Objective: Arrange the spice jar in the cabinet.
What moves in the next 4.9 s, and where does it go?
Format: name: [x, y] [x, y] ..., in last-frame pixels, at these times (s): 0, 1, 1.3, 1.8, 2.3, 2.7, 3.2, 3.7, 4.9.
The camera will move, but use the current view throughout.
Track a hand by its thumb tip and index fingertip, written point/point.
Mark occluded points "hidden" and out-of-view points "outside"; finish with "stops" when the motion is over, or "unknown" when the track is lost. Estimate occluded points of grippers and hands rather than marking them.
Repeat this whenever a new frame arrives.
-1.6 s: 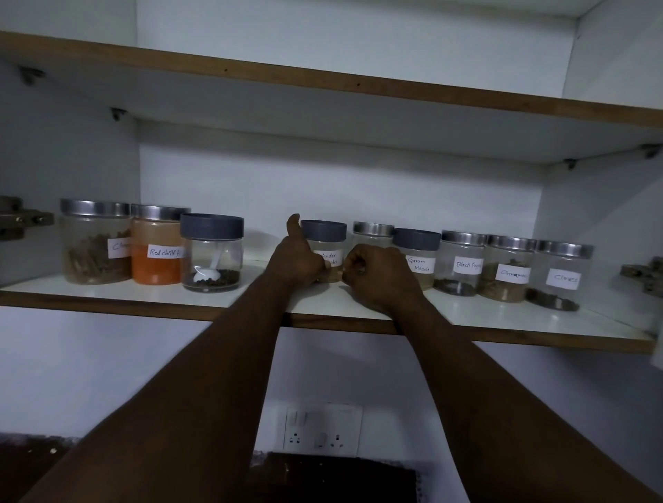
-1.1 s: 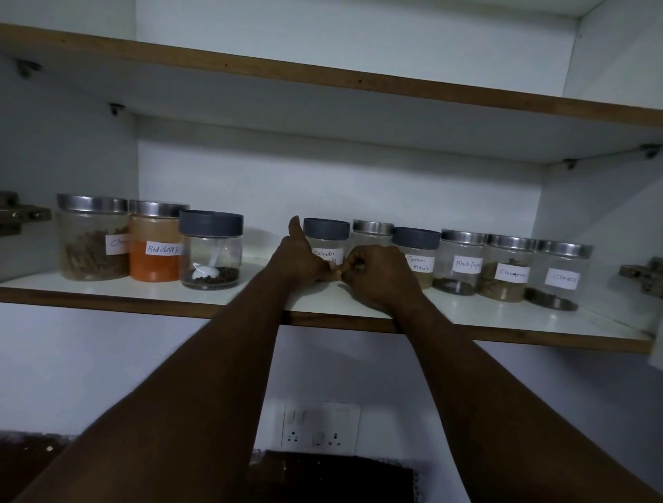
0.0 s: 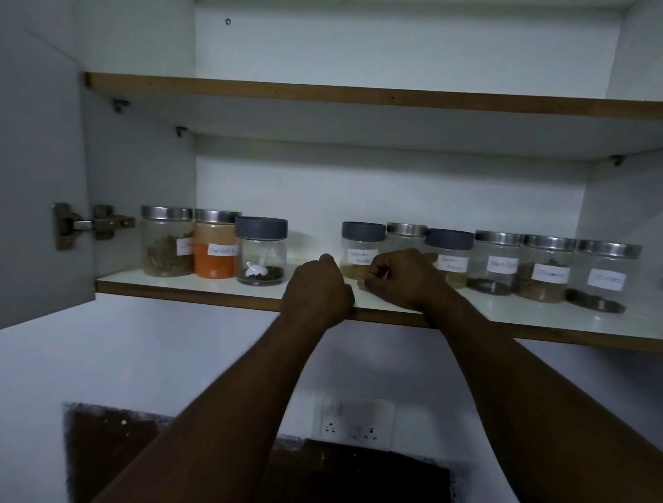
red chilli powder jar: [215, 245] [215, 245] [215, 245] [215, 245] [215, 245] [215, 245] [215, 240] [240, 242] [269, 241]
black pepper jar with grey lid: [261, 251] [294, 249] [302, 247] [312, 248] stops
left hand: [346, 285]/[329, 271] [300, 267]/[276, 261] [303, 273]/[276, 251] [313, 270]/[304, 262] [315, 267]/[298, 254] [310, 265]/[286, 257] [239, 276]/[207, 253] [243, 270]/[217, 249] [258, 262]/[255, 249]
right hand: [362, 281]/[373, 285] [294, 275]/[316, 244] [298, 273]/[321, 247] [306, 272]/[327, 251] [308, 269]/[331, 249] [311, 267]/[327, 254] [272, 276]/[271, 277] [234, 271]/[254, 238] [253, 271]/[277, 234]

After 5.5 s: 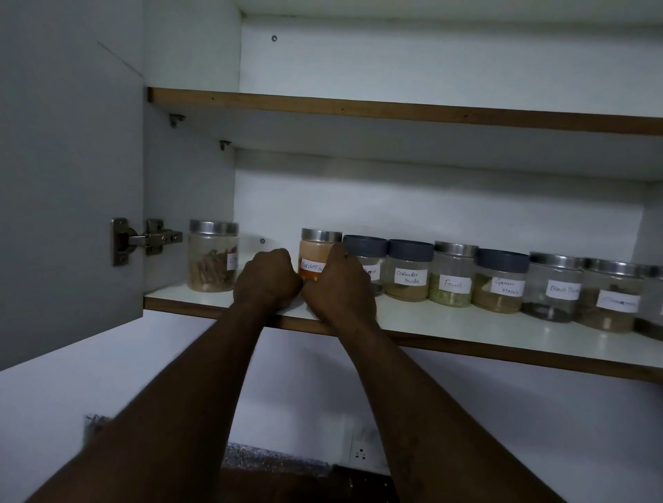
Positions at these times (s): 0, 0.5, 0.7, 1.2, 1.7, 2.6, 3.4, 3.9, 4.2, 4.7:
cinnamon jar with steel lid: [212, 256] [214, 249] [220, 250] [263, 253] [276, 254] [270, 256] stops
cinnamon jar with steel lid: [610, 296] [610, 296] [610, 296] [610, 296] [610, 296] [610, 296] [610, 296] [610, 296] [594, 283] [580, 281]
cloves jar with steel lid: [653, 304] [653, 304] [653, 304] [653, 304] [653, 304] [653, 304] [653, 304] outside [649, 292] [632, 288]
left hand: [295, 277]/[287, 266] [230, 276]/[189, 248] [241, 262]/[186, 244] [255, 272]/[244, 267] [270, 274]/[257, 263] [309, 290]/[304, 287] [623, 348]/[623, 331] outside [657, 336]/[624, 295] [649, 333]/[632, 295]
right hand: [303, 280]/[332, 250] [268, 293]/[271, 279] [239, 290]/[256, 244] [245, 283]/[277, 233] [257, 283]/[286, 238] [315, 305]/[317, 306] outside outside [642, 314]/outside [645, 319]/[650, 297]

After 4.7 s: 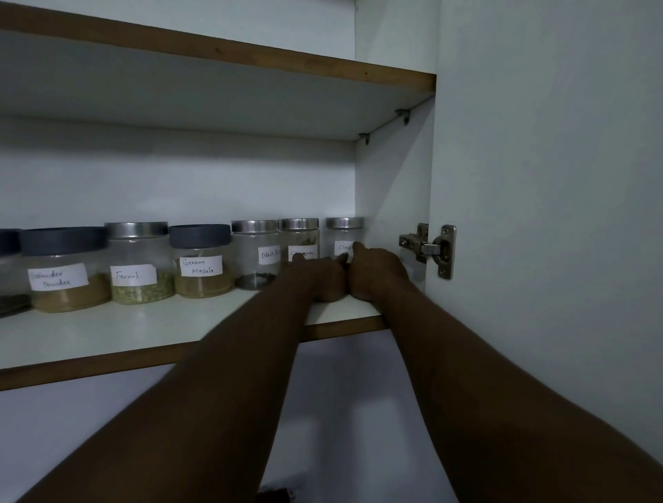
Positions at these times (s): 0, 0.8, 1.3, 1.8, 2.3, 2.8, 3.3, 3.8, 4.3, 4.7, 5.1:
black pepper jar with steel lid: [257, 255] [244, 248] [244, 250] [244, 250] [244, 250] [245, 249] [256, 249] [253, 248] [244, 243] stops
left hand: [352, 283]/[346, 249] [300, 273]/[280, 262] [308, 277]/[288, 256] [309, 281]/[288, 253] [283, 285]/[263, 274] [253, 291]/[232, 279] [254, 283]/[249, 265] [250, 291]/[242, 285] [199, 298]/[168, 287] [189, 297]/[178, 291] [191, 293]/[175, 289]
right hand: [349, 271]/[357, 249] [322, 283]/[322, 264] [318, 282]/[311, 263] [319, 282]/[314, 262] [310, 281]/[314, 277] [267, 285]/[265, 266] [264, 287]/[252, 248] [262, 285]/[245, 266] [213, 285]/[235, 273] [203, 289]/[217, 248] [204, 283]/[222, 245]

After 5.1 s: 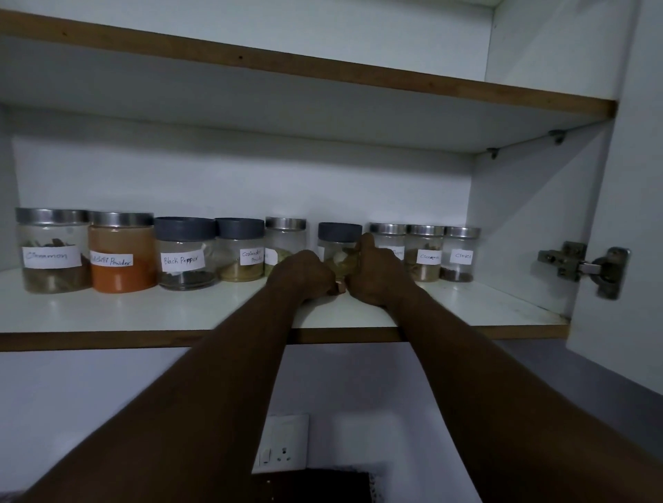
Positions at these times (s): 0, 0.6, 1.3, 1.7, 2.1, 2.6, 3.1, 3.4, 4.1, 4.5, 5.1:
left hand: [336, 285]/[319, 280] [326, 277]/[317, 279] [322, 269]/[315, 264] [323, 263]/[318, 268] [332, 263]/[326, 251] [337, 264]/[331, 258] [331, 264]/[327, 253] [325, 273]/[321, 264] [284, 274]/[275, 268] [283, 282]/[273, 273] [287, 280]/[276, 265]
right hand: [345, 277]/[359, 245] [349, 279]/[360, 247] [350, 272]/[359, 256] [343, 283]/[355, 263] [349, 273]/[355, 260] [351, 275]/[361, 257] [345, 280]/[363, 257] [357, 271]/[365, 264] [291, 254]/[302, 223] [276, 249]/[283, 208] [292, 244]/[310, 221]

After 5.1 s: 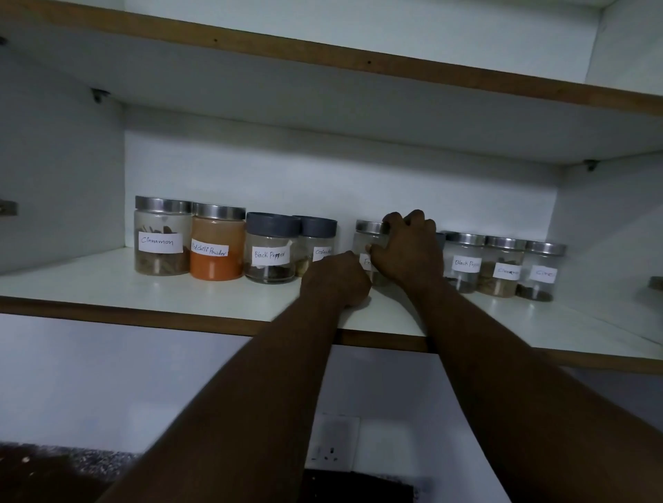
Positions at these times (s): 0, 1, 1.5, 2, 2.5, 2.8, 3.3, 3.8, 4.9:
black pepper jar with grey lid: [271, 249] [271, 249] [271, 249] [271, 249] [271, 249] [271, 249] [271, 249] [261, 245] [284, 243]
coriander powder jar with grey lid: [316, 246] [316, 246] [316, 246] [318, 240] [333, 248] stops
fennel jar with steel lid: [371, 250] [377, 250] [381, 250] stops
left hand: [364, 283]/[351, 267] [366, 285]/[356, 272] [343, 284]/[318, 273] [320, 269]/[308, 261] [322, 276]/[310, 262] [324, 276]/[310, 266] [321, 283]/[307, 278] [244, 267]/[234, 267] [279, 263]/[280, 205]
right hand: [370, 248]/[388, 225] [379, 252]/[394, 224] [337, 253]/[339, 204] [320, 258]/[322, 216] [337, 245]/[328, 213] [338, 245]/[331, 214] [307, 246]/[315, 216] [256, 255]/[269, 214] [295, 259]/[301, 208]

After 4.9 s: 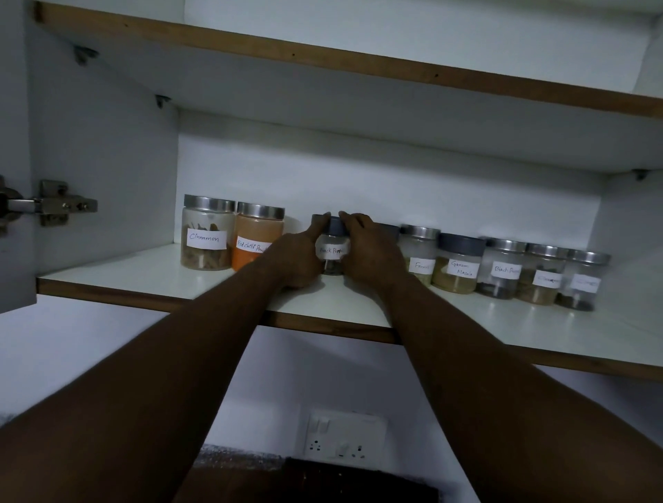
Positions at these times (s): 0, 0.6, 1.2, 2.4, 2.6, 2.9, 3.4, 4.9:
cinnamon jar with steel lid: [207, 233] [207, 233] [207, 233] [207, 233] [207, 233] [207, 233] [209, 232] [237, 231]
red chilli powder jar: [257, 238] [257, 238] [259, 240] [287, 238] stops
black pepper jar with grey lid: [334, 245] [331, 246] [307, 237] stops
left hand: [323, 264]/[326, 208] [322, 270]/[323, 218] [246, 251]/[234, 252] [278, 271]/[269, 241] [273, 272]/[259, 257] [266, 228]/[252, 211] [204, 243]/[172, 210] [219, 261]/[215, 255]
right hand: [338, 260]/[345, 211] [362, 239]/[369, 194] [307, 246]/[305, 208] [277, 246]/[291, 205] [282, 250]/[291, 204] [269, 233]/[293, 184] [204, 250]/[209, 192] [247, 266]/[251, 269]

